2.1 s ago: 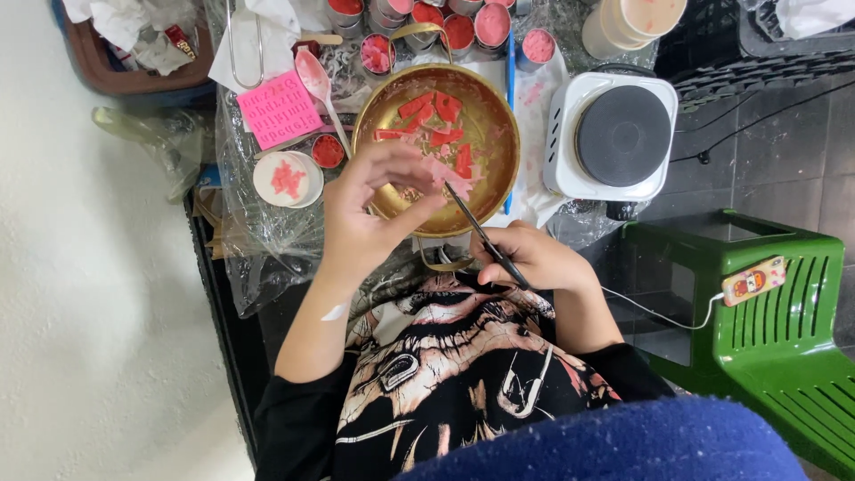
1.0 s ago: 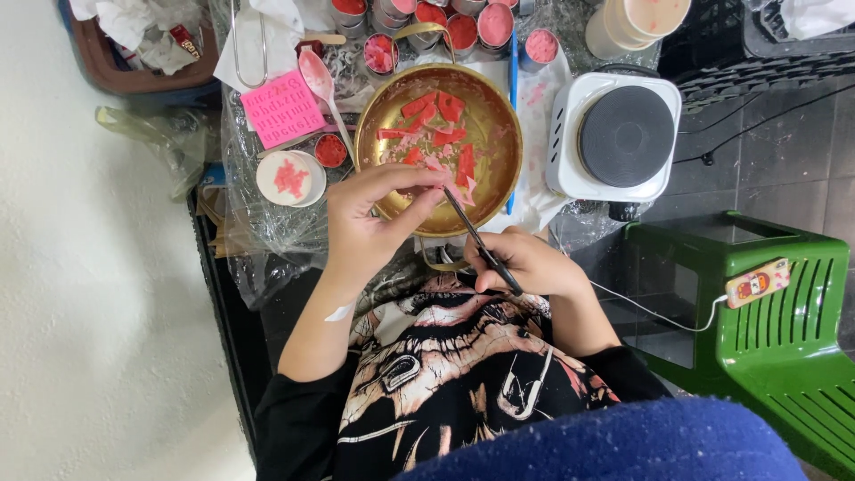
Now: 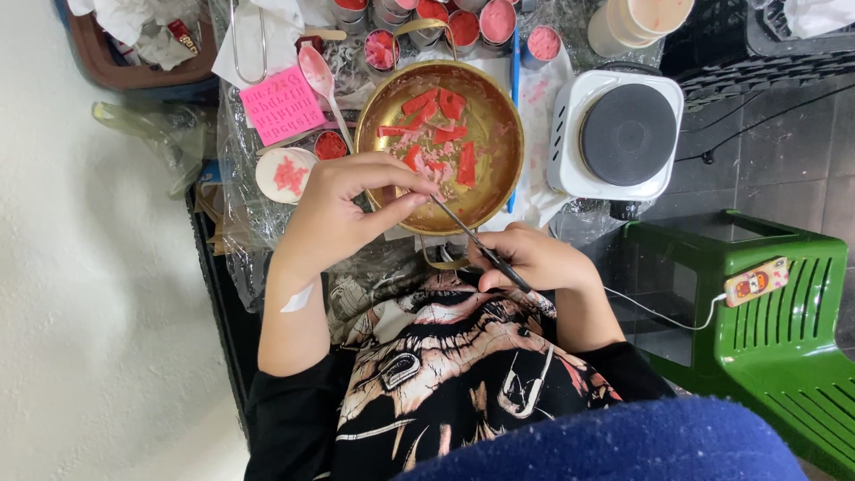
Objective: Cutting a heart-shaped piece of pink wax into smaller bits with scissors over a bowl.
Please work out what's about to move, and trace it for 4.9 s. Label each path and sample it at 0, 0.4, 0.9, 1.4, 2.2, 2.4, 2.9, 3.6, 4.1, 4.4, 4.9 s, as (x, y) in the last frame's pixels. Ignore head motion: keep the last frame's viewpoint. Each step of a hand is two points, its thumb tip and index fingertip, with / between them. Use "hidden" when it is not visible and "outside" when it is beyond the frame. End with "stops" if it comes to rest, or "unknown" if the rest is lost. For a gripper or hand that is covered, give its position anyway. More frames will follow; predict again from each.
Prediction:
black-handled scissors: (484, 249) (486, 248) (489, 233) (497, 213) (496, 218) (487, 231) (482, 238) stops
tiny pink wax cutout: (434, 195) (412, 201) (359, 177) hidden hidden hidden hidden hidden hidden hidden hidden
left hand: (418, 200)/(429, 183) (407, 209)/(419, 166) (356, 190)/(358, 171) (293, 167)/(291, 157) (428, 182)/(425, 175) (414, 168)/(412, 151) (422, 172)/(424, 160) (426, 180)/(431, 166) (430, 183)/(433, 168) (426, 190)/(425, 166) (418, 182)/(423, 160)
right hand: (480, 287)/(493, 268) (479, 285)/(493, 267) (476, 268)/(492, 251) (479, 245)/(502, 234) (478, 251)/(494, 237) (476, 269)/(486, 254) (474, 276)/(484, 264) (476, 275)/(488, 265) (476, 275)/(489, 260) (478, 276)/(491, 259) (484, 282)/(490, 264)

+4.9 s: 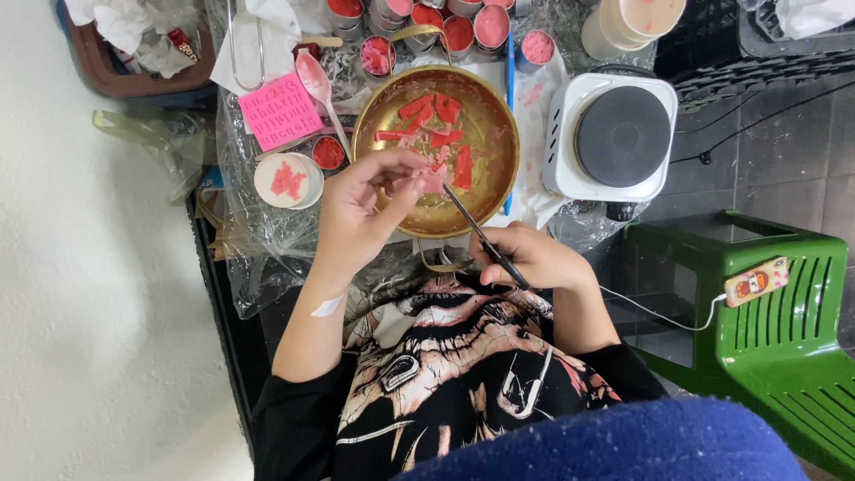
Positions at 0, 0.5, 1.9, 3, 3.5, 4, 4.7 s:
pink wax piece: (430, 179) (427, 180) (431, 189) (447, 171) (450, 172) (459, 177) (457, 186)
left hand: (416, 183)/(420, 161) (416, 185)/(420, 163) (432, 192)/(438, 171) (421, 184)/(405, 132) (442, 201)/(432, 175) (441, 199)/(438, 175) (430, 197)/(446, 181)
right hand: (483, 281)/(489, 264) (487, 284)/(496, 266) (485, 295)/(496, 275) (487, 285)/(495, 268) (484, 287)/(492, 269) (490, 288)/(499, 269) (497, 287)/(506, 271)

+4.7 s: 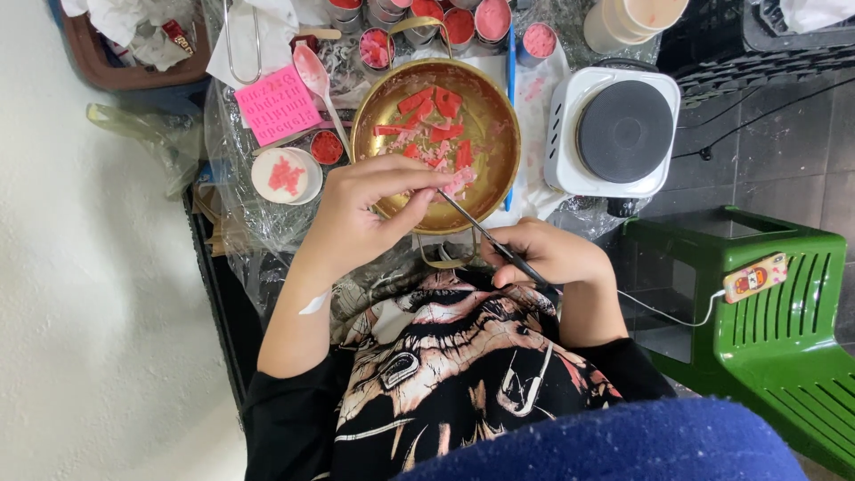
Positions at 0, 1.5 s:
left hand: (429, 193)/(445, 176) (419, 198)/(423, 169)

